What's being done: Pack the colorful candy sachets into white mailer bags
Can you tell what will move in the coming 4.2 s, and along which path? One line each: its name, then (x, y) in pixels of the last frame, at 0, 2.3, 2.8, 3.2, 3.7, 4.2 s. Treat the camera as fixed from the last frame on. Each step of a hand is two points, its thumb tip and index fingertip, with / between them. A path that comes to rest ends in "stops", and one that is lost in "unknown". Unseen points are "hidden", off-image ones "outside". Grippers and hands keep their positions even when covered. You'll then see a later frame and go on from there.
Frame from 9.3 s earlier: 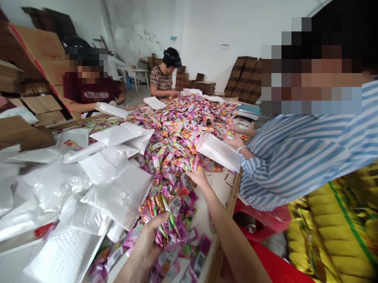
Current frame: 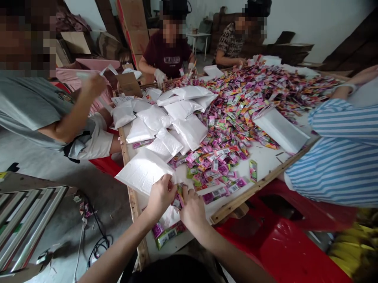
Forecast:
bunch of colorful candy sachets: (179, 197) hidden (179, 200) (174, 198) (164, 198) (163, 200)
white padded mailer bag: (148, 177) (159, 177) (154, 178) (150, 184) (141, 174) (144, 173)
right hand: (181, 202)/(183, 190) (187, 199)/(185, 186) (173, 207)/(175, 180) (172, 204)/(165, 179) (166, 206)/(167, 182) (164, 203)/(165, 182)

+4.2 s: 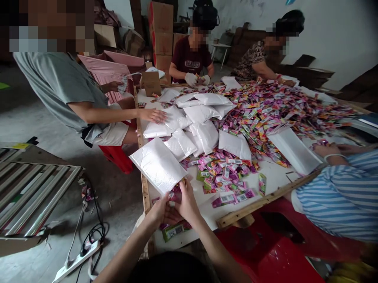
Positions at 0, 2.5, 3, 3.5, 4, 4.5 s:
white padded mailer bag: (159, 167) hidden hidden (177, 206) (178, 210) (180, 195)

